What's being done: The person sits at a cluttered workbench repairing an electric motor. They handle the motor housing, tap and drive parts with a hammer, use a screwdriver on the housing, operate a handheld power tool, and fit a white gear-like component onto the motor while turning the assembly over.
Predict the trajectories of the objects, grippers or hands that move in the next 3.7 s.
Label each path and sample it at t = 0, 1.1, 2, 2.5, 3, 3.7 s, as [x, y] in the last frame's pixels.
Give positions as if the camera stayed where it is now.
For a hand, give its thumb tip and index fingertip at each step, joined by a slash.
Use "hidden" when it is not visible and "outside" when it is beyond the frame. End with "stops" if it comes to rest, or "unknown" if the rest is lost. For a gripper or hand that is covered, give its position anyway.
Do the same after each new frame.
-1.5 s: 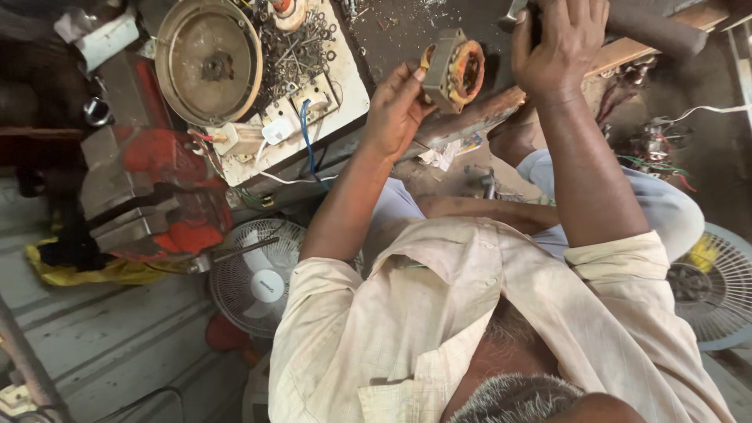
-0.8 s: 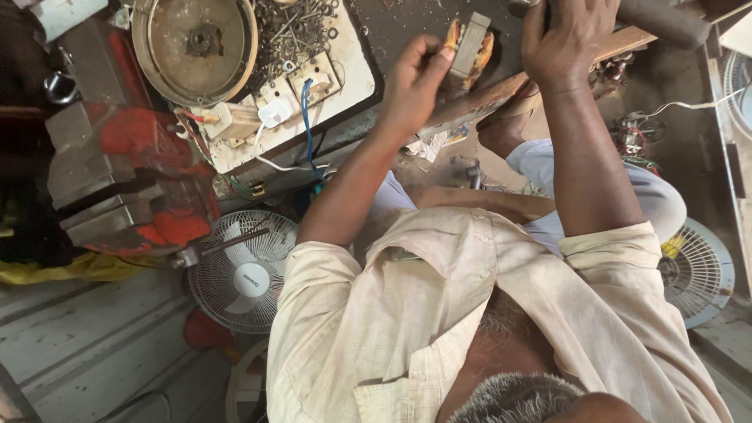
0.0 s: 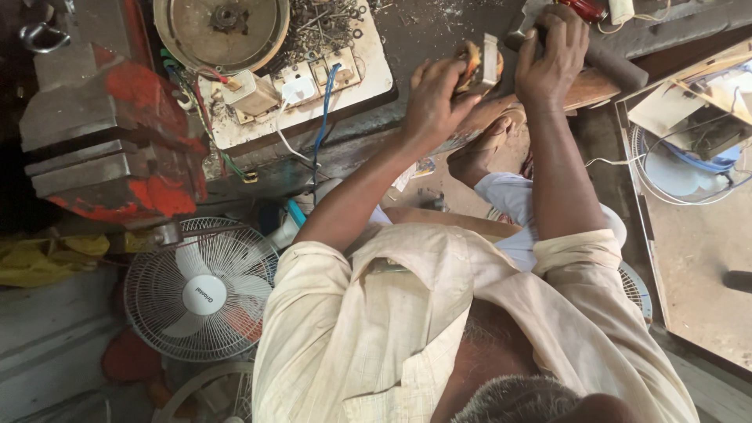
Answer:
copper-wound motor stator: [482, 65] [459, 98] [480, 92] [468, 102] stops
left hand: [477, 99]/[465, 61] [466, 134]/[438, 59] [496, 132]/[455, 54] [484, 137]/[447, 63] stops
right hand: [533, 34]/[540, 15] [536, 76]/[544, 55] [553, 55]/[561, 40] [541, 67]/[553, 51] [537, 65]/[546, 46] [541, 68]/[546, 48]

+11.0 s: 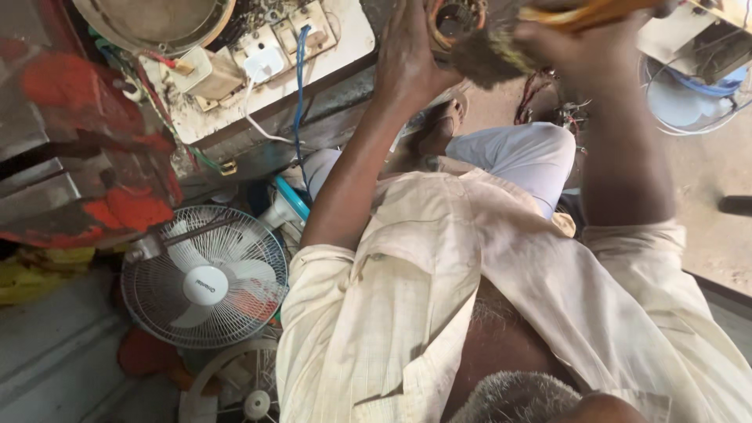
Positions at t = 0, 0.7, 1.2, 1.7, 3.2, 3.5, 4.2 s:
copper-wound motor stator: [456, 21] [455, 22] [460, 20] [466, 25] [658, 153] [651, 150] [659, 149]
orange-handled paintbrush: [546, 29] [574, 61] [577, 75] hidden hidden hidden [725, 207]
left hand: [467, 65]/outside [468, 63]/outside [463, 60]/outside [466, 65]/outside [622, 167]/[698, 131] [622, 161]/[695, 121] [628, 168]/[709, 120]
right hand: [537, 39]/outside [540, 83]/[557, 60] [536, 85]/[553, 51] outside unknown

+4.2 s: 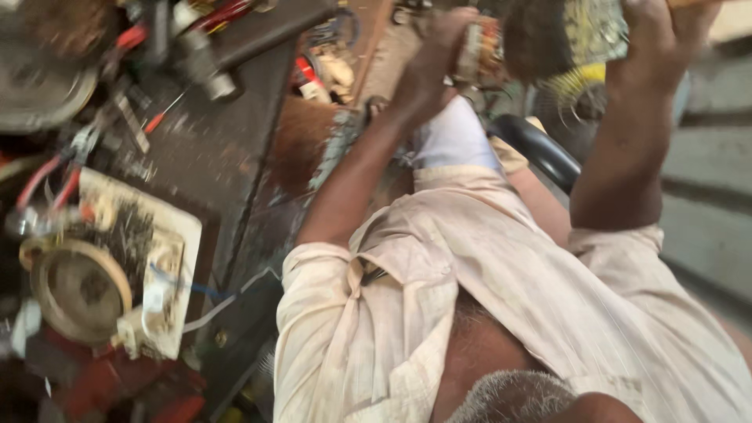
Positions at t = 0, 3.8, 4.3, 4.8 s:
copper-wound motor stator: [478, 53] hidden hidden [175, 217]

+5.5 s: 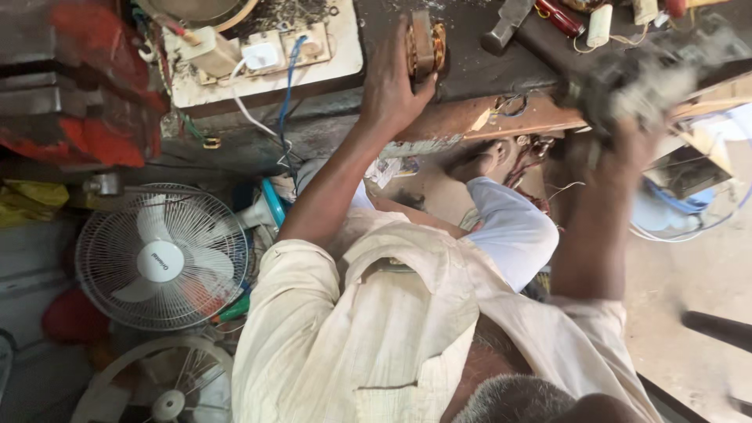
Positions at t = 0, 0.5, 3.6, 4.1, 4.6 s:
copper-wound motor stator: [424, 46] [427, 44] [436, 53] [412, 73] [403, 72]
motor rotor with metal end bracket: [635, 89] outside [542, 109] [498, 104] [475, 102]
left hand: [431, 75]/[402, 18] [393, 85]/[379, 44] [435, 93]/[426, 17] [403, 109]/[419, 35] [387, 107]/[408, 39]
right hand: [621, 107]/[670, 69] outside [532, 133]/[569, 110] [490, 137]/[523, 107] unknown

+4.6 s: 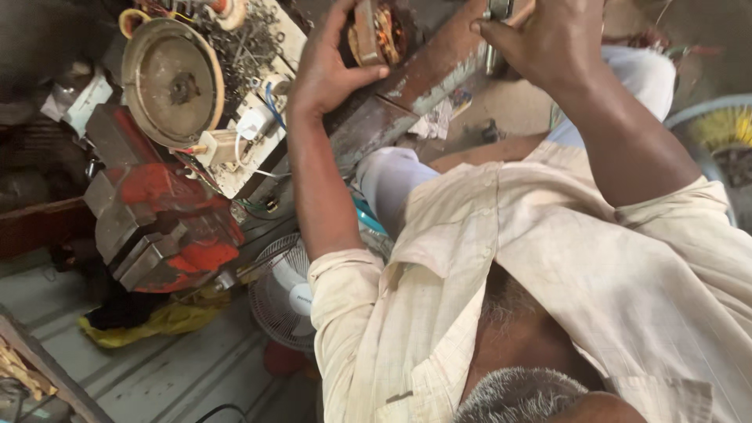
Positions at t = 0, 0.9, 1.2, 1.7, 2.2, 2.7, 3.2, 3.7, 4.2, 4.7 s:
copper-wound motor stator: [375, 33] [369, 39] [371, 42] [382, 46] [394, 34] [390, 21] [396, 5] [404, 11] [416, 11] [412, 15]
motor rotor with metal end bracket: [466, 4] [421, 35] [417, 37] [412, 39] [415, 27] [425, 8] outside outside outside outside
left hand: [384, 75]/outside [381, 78]/[359, 4] [384, 77]/[362, 10] [397, 72]/[374, 37] [407, 61]/[389, 35] [417, 57]/outside [436, 34]/outside [452, 31]/outside [461, 36]/outside [457, 43]/outside

